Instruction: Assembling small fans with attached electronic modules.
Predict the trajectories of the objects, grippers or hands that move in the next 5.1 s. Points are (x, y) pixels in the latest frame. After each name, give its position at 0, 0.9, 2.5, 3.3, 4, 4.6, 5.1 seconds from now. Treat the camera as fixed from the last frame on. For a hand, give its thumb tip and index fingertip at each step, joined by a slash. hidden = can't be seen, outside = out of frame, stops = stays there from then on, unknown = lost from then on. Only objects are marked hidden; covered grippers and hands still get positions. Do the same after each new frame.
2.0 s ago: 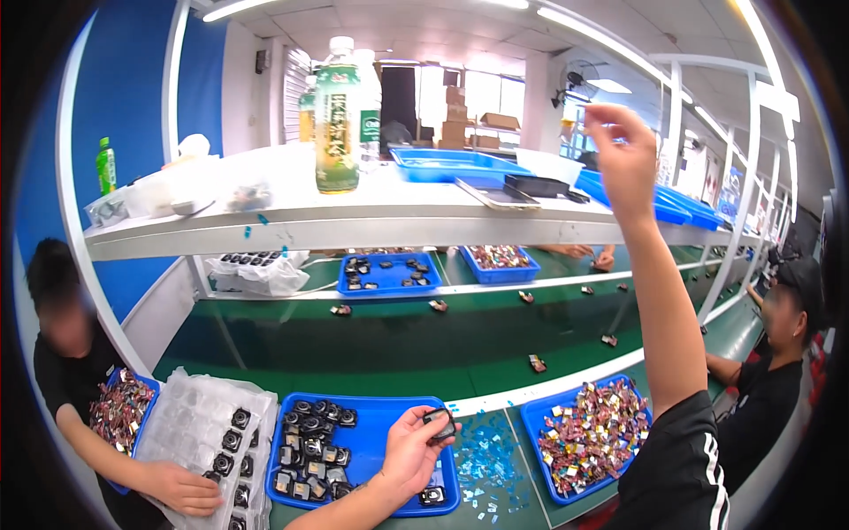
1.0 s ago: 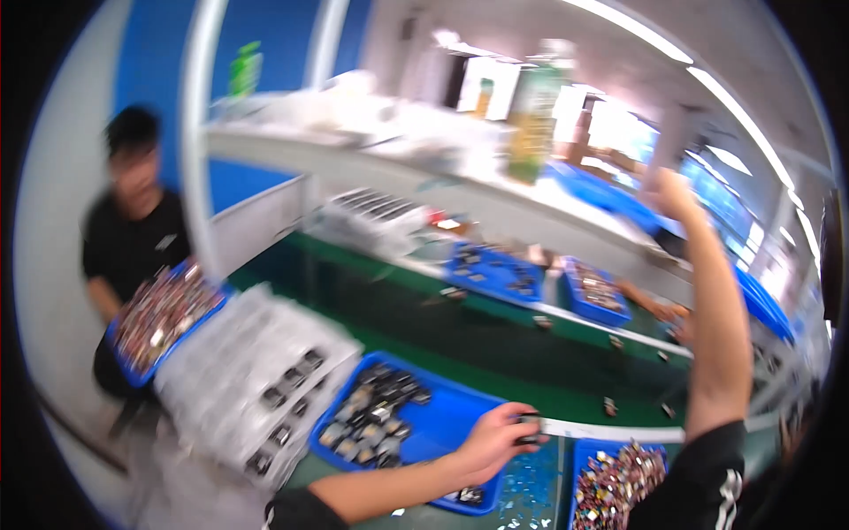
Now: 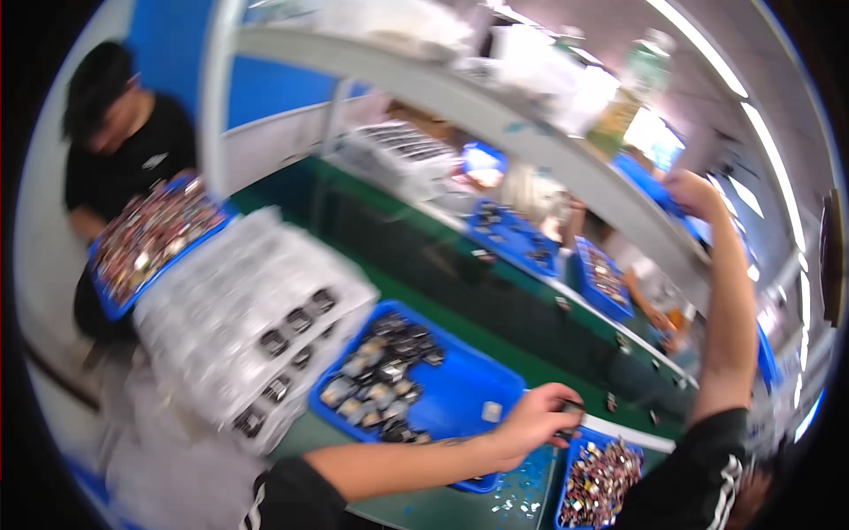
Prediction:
black square casing: (568, 417) hidden (469, 417) stops
black casing with wired circuit board and battery: hidden (693, 167) (541, 320) (325, 188) (546, 399) (552, 416) (554, 421)
nested clear plastic tubs of small parts: (560, 88) (560, 88) (562, 84) (616, 364) (555, 472) (565, 466) (565, 466)
left hand: (575, 411)/(574, 399) (502, 428)/(507, 425) (526, 301)/(558, 313) (316, 170)/(349, 151) (567, 370)/(571, 369) (563, 420)/(569, 401) (561, 424)/(570, 402)
right hand: (648, 187)/(649, 193) (694, 166)/(695, 166) (589, 98)/(600, 71) (663, 416)/(683, 382) (540, 526)/(543, 519) (544, 480)/(546, 474) (536, 476)/(540, 476)

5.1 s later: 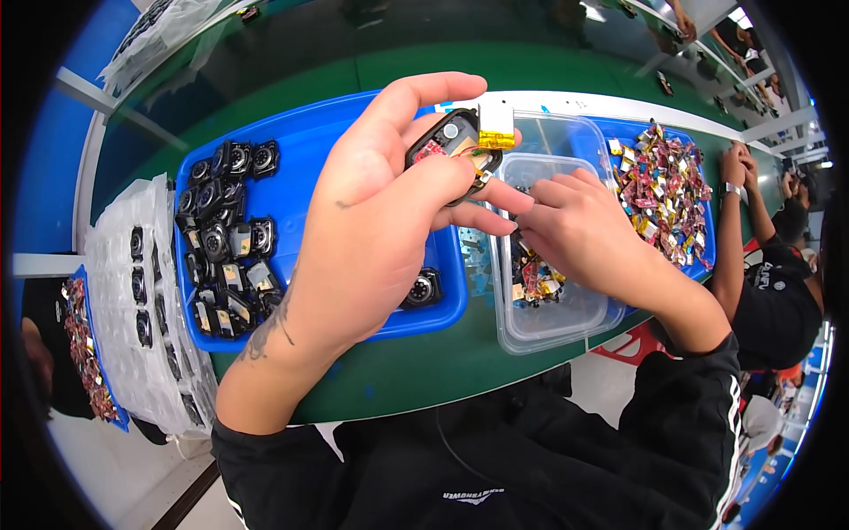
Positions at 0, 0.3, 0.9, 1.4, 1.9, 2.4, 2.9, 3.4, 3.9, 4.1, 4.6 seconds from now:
black casing with wired circuit board and battery: (454, 152) (457, 152) (514, 252) (512, 256) (502, 241) (526, 235) (525, 238) (537, 233) (521, 213) (541, 222) (479, 201)
left hand: (465, 157)/(477, 90) (477, 152)/(493, 90) (552, 270)/(560, 243) (547, 267)/(560, 248) (557, 254)/(556, 250) (560, 283)/(571, 266) (536, 277)/(549, 163) (536, 265)/(531, 159) (520, 229)/(494, 122) (538, 249)/(523, 138) (466, 223)/(468, 197)
right hand: (536, 235)/(542, 234) (549, 230)/(550, 226) (585, 251)/(592, 243) (574, 257)/(584, 246) (586, 256)/(584, 235) (586, 277)/(575, 270) (576, 259)/(577, 245) (573, 245)/(577, 236) (533, 279)/(534, 267) (549, 263)/(555, 248) (516, 249)/(527, 240)

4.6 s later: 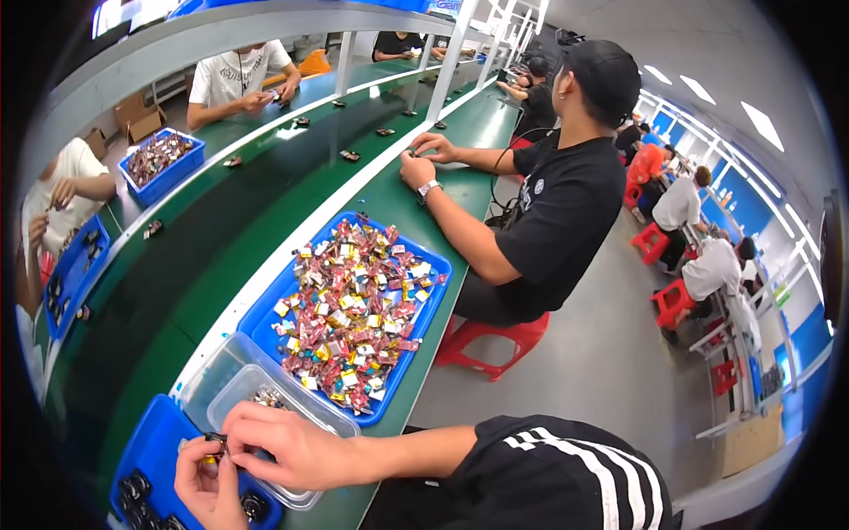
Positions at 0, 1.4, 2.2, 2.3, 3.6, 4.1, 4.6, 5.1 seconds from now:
black casing with wired circuit board and battery: (212, 450) (189, 489) (189, 487) (188, 487) (193, 479) (197, 479) (198, 470) (187, 470)
left hand: (227, 460)/(214, 447) (263, 456)/(252, 446) (269, 452)/(259, 433) (270, 455)/(260, 434) (272, 458)/(258, 437) (275, 461)/(266, 441) (271, 457)/(252, 428) (261, 450)/(221, 409)
right hand: (243, 462)/(243, 454) (266, 442)/(257, 438) (280, 436)/(270, 431) (277, 435)/(266, 430) (278, 434)/(274, 427) (279, 436)/(279, 425) (277, 438)/(276, 431) (269, 424)/(263, 401)

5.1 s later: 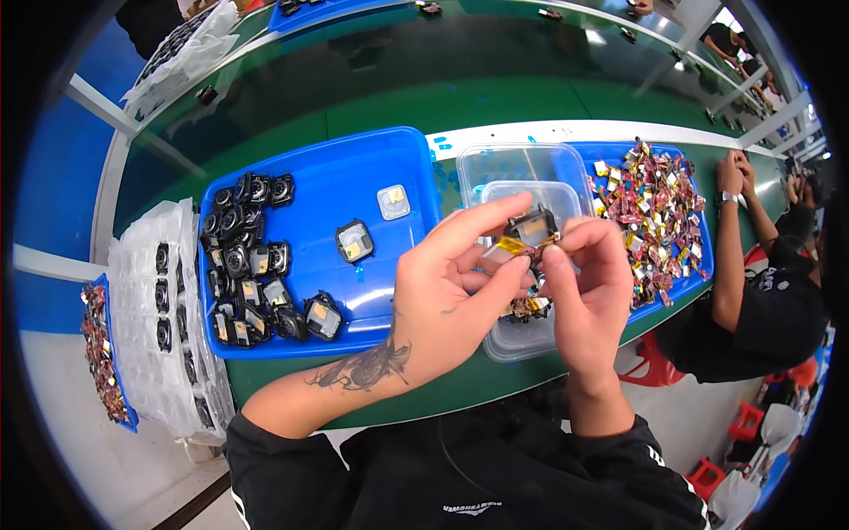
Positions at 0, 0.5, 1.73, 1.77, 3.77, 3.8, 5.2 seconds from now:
black casing with wired circuit board and battery: (532, 231) (495, 101) hidden hidden (555, 73) stops
nested clear plastic tubs of small parts: (528, 241) (528, 241) (442, 197) (415, 169) hidden hidden hidden
black square casing: hidden hidden hidden hidden (336, 181) (337, 186) (456, 199)
right hand: (545, 252)/(564, 228) (502, 100)/(497, 86) (544, 71)/(513, 78) (539, 32)/(496, 35) (334, 156)/(337, 179) (339, 159)/(341, 186) (634, 190)/(636, 183)

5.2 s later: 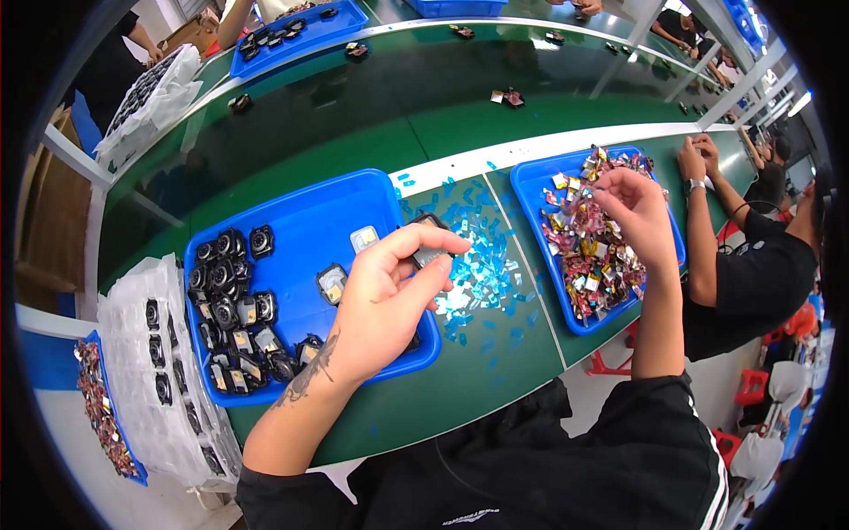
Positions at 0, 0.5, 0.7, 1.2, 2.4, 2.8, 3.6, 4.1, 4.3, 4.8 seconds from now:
black square casing: (427, 236) (443, 238) (435, 240) (447, 258) (430, 254) (414, 238) (453, 236) (464, 243) (470, 248) (445, 231)
red circuit board with battery: hidden hidden (577, 235) (489, 274) (473, 268) (493, 271) (457, 274) (466, 272) (466, 279) (472, 268)
left hand: (448, 263)/(464, 252) (448, 260)/(463, 250) (445, 263)/(459, 253) (490, 292)/(490, 266) (476, 271)/(477, 264) (452, 258)/(456, 223) (460, 264)/(462, 210) (458, 273)/(464, 215) (456, 272)/(465, 215) (450, 265)/(465, 220)
right hand: (595, 197)/(597, 190) (595, 237)/(597, 221) (582, 238)/(582, 223) (496, 281)/(496, 285) (509, 264)/(495, 240) (505, 271)/(513, 255) (465, 251)/(467, 241) (473, 259)/(488, 258) (469, 253)/(498, 241) (493, 267)/(493, 255)

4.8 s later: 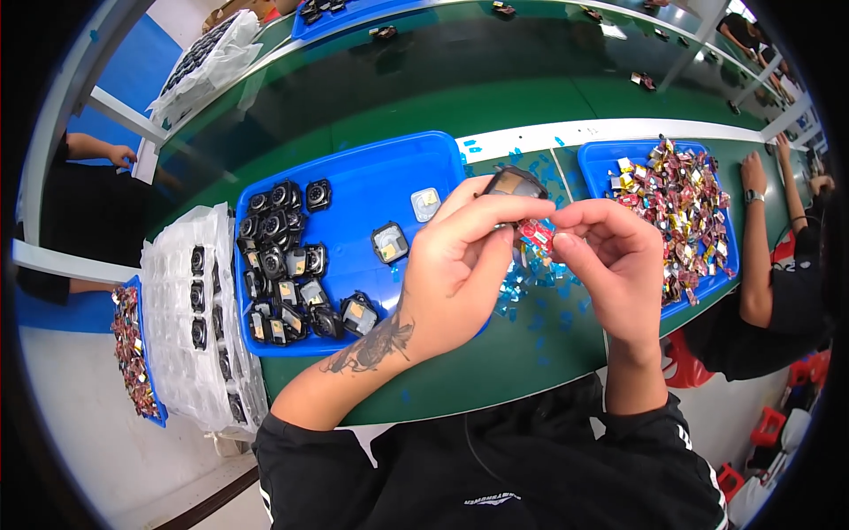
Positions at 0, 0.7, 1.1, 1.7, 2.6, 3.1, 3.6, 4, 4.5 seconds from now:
black square casing: (390, 242) (390, 242) (390, 242) (390, 242) (435, 194) (467, 206) (481, 216) (510, 252) (508, 254)
black square casing: (513, 192) (535, 231) (536, 239) (506, 236) (539, 87) stops
red circuit board with battery: (536, 236) (561, 255) (543, 246) (508, 250) (533, 84) stops
red circuit board with battery: hidden hidden hidden hidden hidden hidden (630, 191) (563, 297) (556, 251)
left hand: (512, 233)/(532, 188) (526, 268)/(536, 254) (531, 264)/(556, 226) (521, 245)/(534, 188) (439, 195)/(440, 183) (483, 205)/(476, 187) (492, 218)/(499, 193) (539, 284)/(554, 239) (538, 269)/(544, 256)
right hand: (555, 242)/(556, 229) (556, 262)/(559, 234) (550, 257)/(576, 218) (533, 241)/(548, 196) (611, 134)/(615, 132) (646, 213)/(655, 206) (649, 189)/(654, 185) (584, 257)/(577, 245) (558, 250)/(570, 242)

